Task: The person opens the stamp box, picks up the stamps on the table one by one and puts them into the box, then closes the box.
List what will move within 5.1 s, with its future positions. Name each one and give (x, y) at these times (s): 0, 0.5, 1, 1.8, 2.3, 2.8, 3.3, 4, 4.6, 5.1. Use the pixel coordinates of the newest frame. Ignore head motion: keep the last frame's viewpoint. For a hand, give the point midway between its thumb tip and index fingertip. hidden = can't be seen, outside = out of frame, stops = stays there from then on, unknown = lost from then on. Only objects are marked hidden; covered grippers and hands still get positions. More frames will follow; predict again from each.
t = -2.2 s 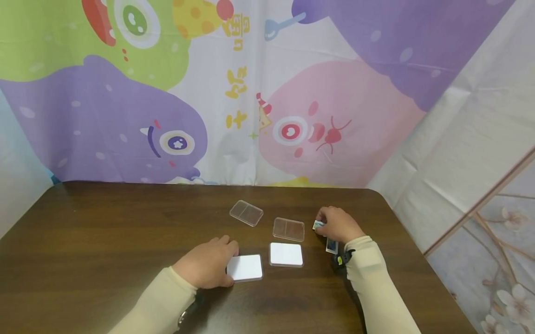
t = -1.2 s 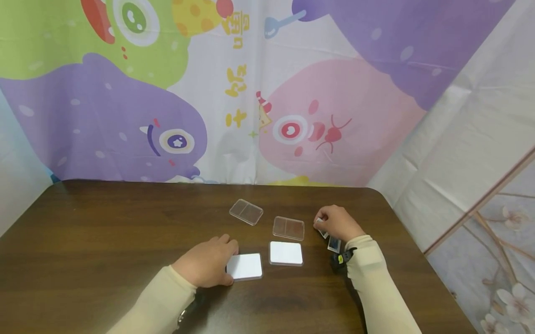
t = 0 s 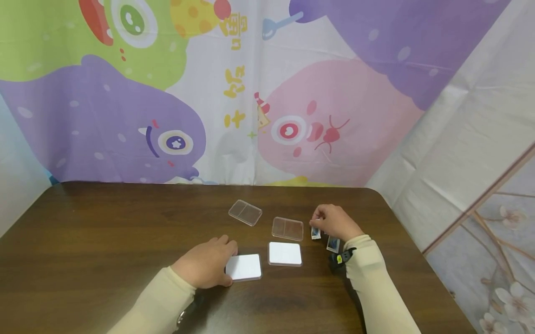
blue-green landscape stamp: (316, 230) (314, 226) (315, 224) (314, 221) (301, 219) (265, 242) (251, 264) stops
right hand: (308, 220) (310, 220) (310, 218) (309, 215) (295, 214) (263, 236) (249, 256) stops

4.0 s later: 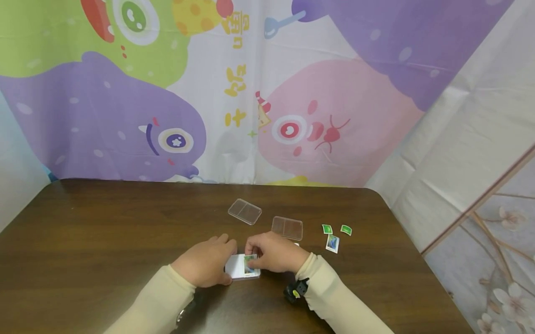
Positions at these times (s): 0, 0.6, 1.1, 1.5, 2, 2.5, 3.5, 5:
right hand: (248, 257) (246, 255) (247, 255) (247, 258) (247, 257) (247, 259) (267, 241) (323, 237)

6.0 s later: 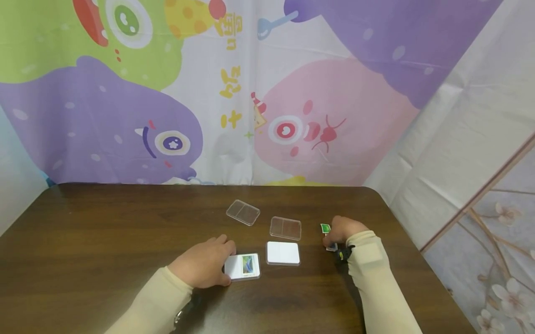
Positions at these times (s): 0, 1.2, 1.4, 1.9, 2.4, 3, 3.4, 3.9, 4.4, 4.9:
blue-green landscape stamp: (332, 245) (322, 236) (321, 234) (318, 233) (315, 232) (313, 230) (312, 228) (311, 226) (310, 216) (307, 211)
right hand: (326, 241) (316, 231) (314, 230) (310, 229) (308, 228) (308, 227) (306, 225) (305, 222) (302, 214) (299, 210)

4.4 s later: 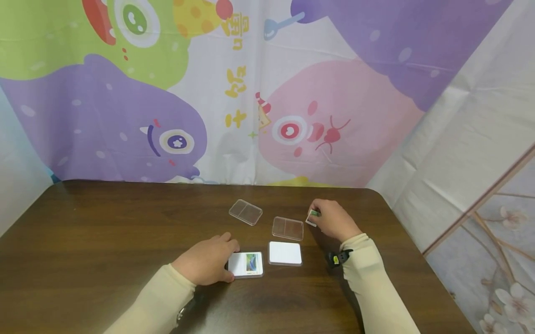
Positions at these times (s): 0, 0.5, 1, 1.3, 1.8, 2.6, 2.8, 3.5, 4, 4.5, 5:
blue-green landscape stamp: (313, 217) (309, 212) (297, 214) (279, 225) (244, 252) (237, 258) stops
right hand: (305, 215) (302, 210) (290, 212) (272, 222) (240, 248) (234, 255) (233, 254) (234, 254) (234, 258) (234, 259) (238, 247)

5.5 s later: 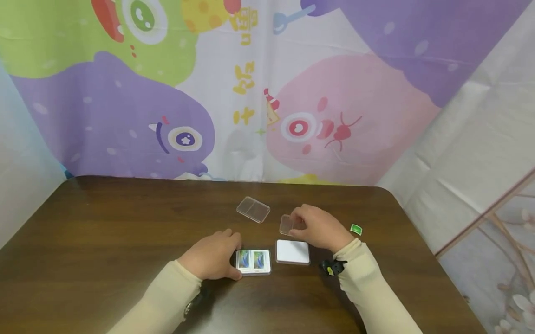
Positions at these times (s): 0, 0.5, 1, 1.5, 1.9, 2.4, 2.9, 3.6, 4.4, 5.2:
white stamp box base: (252, 262) (253, 261) (253, 261) (253, 261) (254, 260) (254, 259) (245, 254) (222, 239) hidden (211, 236)
left hand: (238, 260) (238, 260) (238, 261) (240, 259) (260, 257) (266, 256) (258, 250) (236, 237) (244, 232) (255, 258)
right hand: (285, 227) (280, 246) stops

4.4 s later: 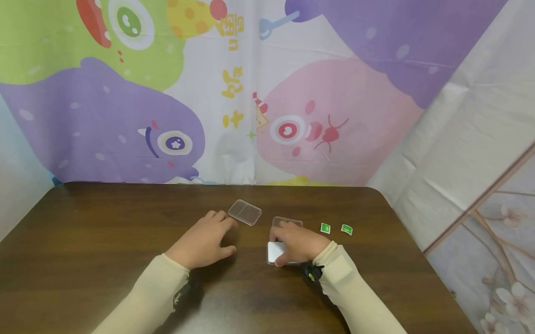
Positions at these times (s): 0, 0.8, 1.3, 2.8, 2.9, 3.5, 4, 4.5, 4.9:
white stamp box base: (283, 253) (283, 252) (273, 260) (256, 265) stops
small green stamp: (325, 228) (325, 228) (325, 228) hidden hidden hidden hidden (309, 238) (309, 240)
left hand: (235, 235) (246, 260) (246, 259) (240, 263) stops
right hand: (273, 251) (272, 249) (262, 257) (293, 223) (304, 219) (316, 222) (308, 228) (306, 231) (307, 234)

